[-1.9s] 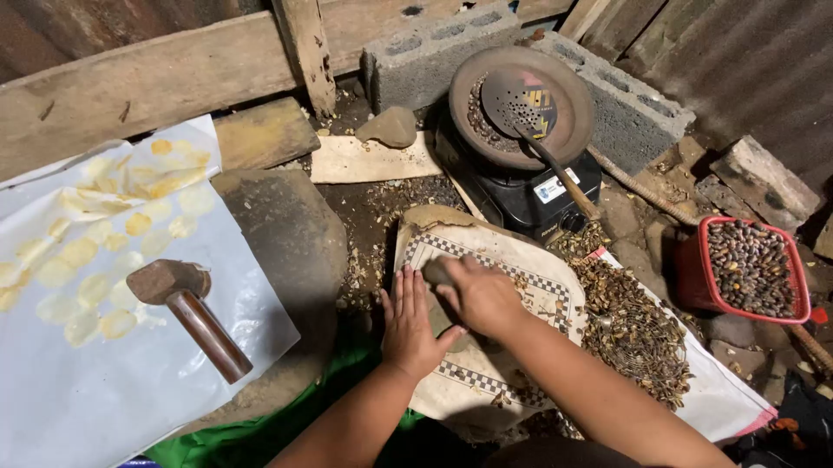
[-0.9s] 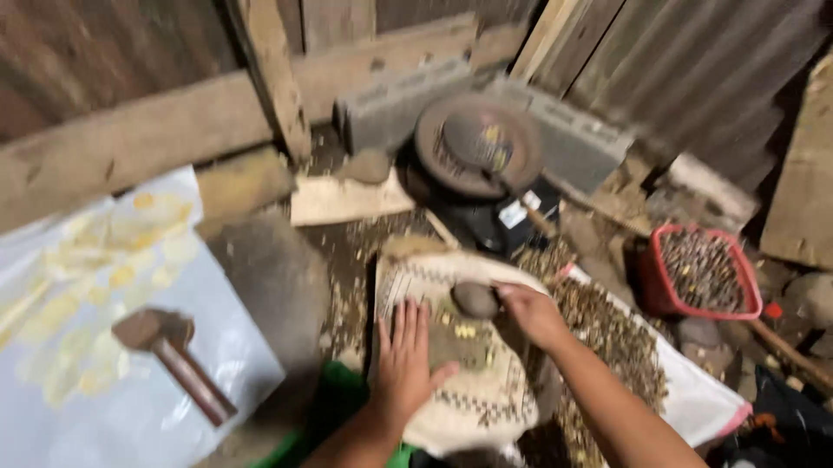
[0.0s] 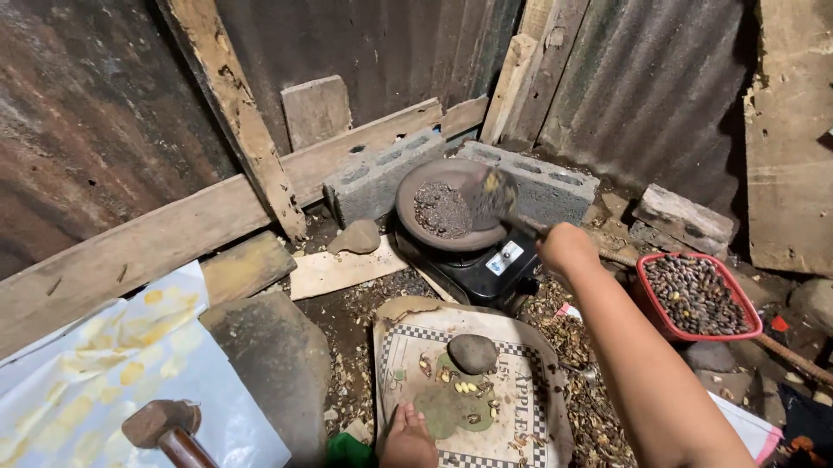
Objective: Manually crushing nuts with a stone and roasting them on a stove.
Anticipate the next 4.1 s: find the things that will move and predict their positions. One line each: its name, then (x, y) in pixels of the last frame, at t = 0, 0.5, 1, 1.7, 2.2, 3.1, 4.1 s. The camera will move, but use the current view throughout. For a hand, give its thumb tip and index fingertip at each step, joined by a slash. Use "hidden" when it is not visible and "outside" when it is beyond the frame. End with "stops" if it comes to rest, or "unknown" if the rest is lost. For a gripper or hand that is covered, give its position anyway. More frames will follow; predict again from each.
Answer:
slotted ladle with wooden handle: (501, 211) (467, 218) (469, 220) (478, 216) (466, 230) (466, 224) (483, 191)
batch of roasting nuts: (441, 209) (440, 200) (447, 198) (457, 195) (441, 210) (442, 202) (463, 169)
left hand: (418, 416)/(405, 402) (415, 413)/(396, 404) (417, 421)/(401, 408) (411, 421)/(396, 407) (418, 419)/(404, 405) (413, 427)/(404, 412) (415, 439)/(408, 415)
right hand: (540, 244)/(550, 244) (507, 258)/(505, 258) (505, 255)/(507, 260) (516, 253)/(520, 252) (516, 255)/(521, 259) (507, 251)/(511, 255) (531, 229)/(535, 227)

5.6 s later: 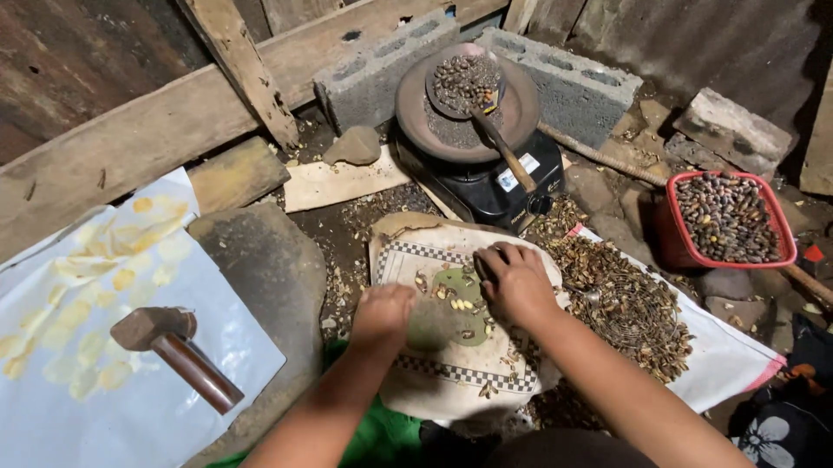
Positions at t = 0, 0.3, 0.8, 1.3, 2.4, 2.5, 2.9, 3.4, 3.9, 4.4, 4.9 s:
heavy metal hammer: (173, 350) (173, 350) (173, 350) (173, 350) (173, 350) (162, 346) (223, 301) (208, 277) (196, 261) (193, 248) (159, 240)
handful of pale shelled kernels: (461, 304) (461, 304) hidden hidden (34, 308) (69, 338) (20, 358) outside stops
left hand: (408, 309)/(413, 301) (417, 284)/(420, 276) (438, 290)/(436, 283) (437, 290)/(438, 286) (89, 265)/(101, 253) (106, 298)/(121, 296) (120, 334)/(114, 326) (162, 292)/(156, 275) (117, 343)/(96, 339) (123, 356)/(115, 354) (171, 297)/(174, 288)
right hand: (484, 287)/(478, 255) (467, 307)/(459, 298) (486, 333)/(488, 333) (476, 312)/(474, 308) (200, 351)/(228, 321) (160, 359)/(188, 340) (224, 320)/(244, 295) (207, 291)/(234, 265) (194, 272)/(221, 252) (196, 270)/(225, 253) (158, 266)/(188, 251)

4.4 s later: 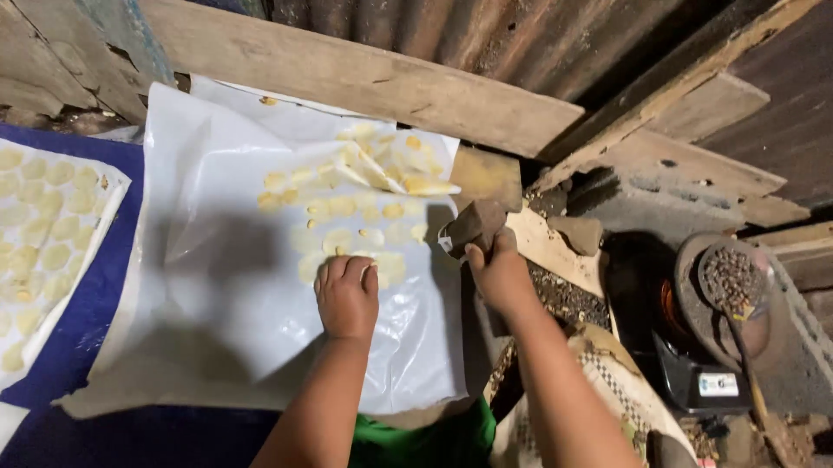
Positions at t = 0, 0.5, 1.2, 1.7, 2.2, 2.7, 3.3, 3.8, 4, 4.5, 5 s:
heavy metal hammer: (479, 237) (513, 236) (467, 235) (515, 225) (460, 246) (433, 268) (434, 260) (437, 254) (447, 250) (449, 247) (501, 273)
left hand: (374, 275)/(370, 268) (425, 254)/(431, 248) (349, 262)/(346, 253) (408, 259)/(407, 241) (366, 244)/(365, 230) (367, 258)/(373, 250) (338, 237)/(329, 211) (316, 228)/(316, 217) (290, 223)/(294, 210) (307, 223)/(303, 221) (404, 300)/(398, 293)
right hand: (465, 254)/(484, 254) (490, 250)/(504, 251) (454, 249)/(477, 252) (485, 244)/(498, 236) (436, 264)/(460, 265) (426, 268)/(452, 262) (422, 270)/(448, 270) (431, 261)/(447, 252) (434, 261)/(459, 260) (440, 258)/(464, 257) (480, 291)/(500, 298)

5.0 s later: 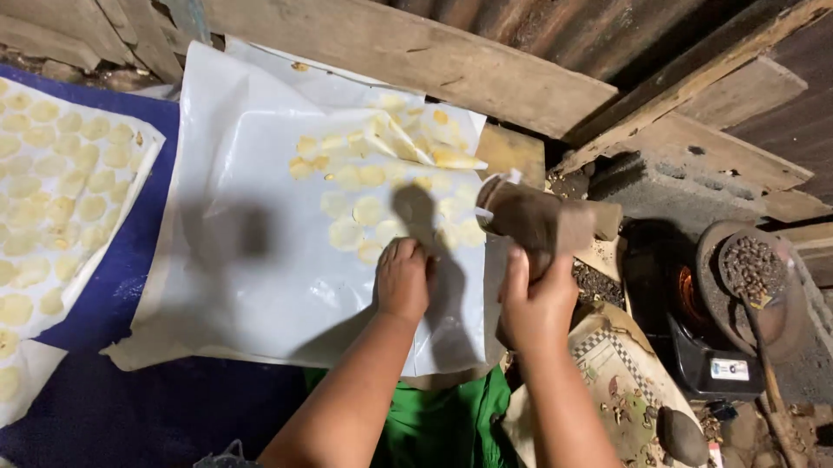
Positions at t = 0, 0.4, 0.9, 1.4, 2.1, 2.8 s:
heavy metal hammer: (536, 234) (459, 248) (488, 245) (455, 261) (459, 264) (452, 295)
stained white plastic sheet: (319, 221) (319, 221) (319, 221) (319, 221) (319, 221) (327, 201)
left hand: (432, 264)/(426, 257) (326, 190)/(324, 166) (424, 251)/(420, 248) (372, 233)/(358, 203) (373, 235)/(371, 205) (409, 201)/(388, 170)
right hand: (515, 251)/(531, 261) (452, 264)/(470, 270) (470, 254)/(487, 263) (447, 275)/(474, 274) (454, 272)/(477, 274) (443, 306)/(469, 307)

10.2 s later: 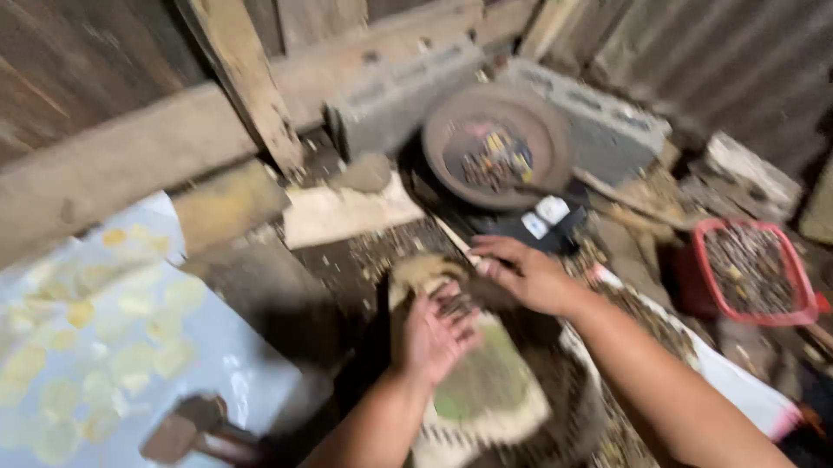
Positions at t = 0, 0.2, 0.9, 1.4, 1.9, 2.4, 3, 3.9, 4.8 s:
rounded grey stone: (526, 325) (524, 325) (514, 345) (498, 342) (491, 349) (489, 333) (478, 344) stops
handful of roasted nuts: (452, 304) (458, 317) (481, 366) (474, 363) (467, 360) (461, 357) hidden hidden hidden
left hand: (431, 300)/(462, 298) (464, 333)/(468, 336) (487, 373)/(484, 359) (459, 376)/(458, 353) (472, 371)/(467, 358) (463, 361)/(457, 350) (451, 375)/(452, 344) (448, 364)/(452, 327) (457, 357)/(456, 334)
right hand: (482, 284)/(467, 270) (520, 367)/(519, 319) (515, 372)/(523, 338) (502, 368)/(502, 335) (500, 365)/(506, 329) (489, 350)/(495, 321) (483, 381)/(474, 348) (477, 395)/(474, 346) (486, 370)/(481, 340)

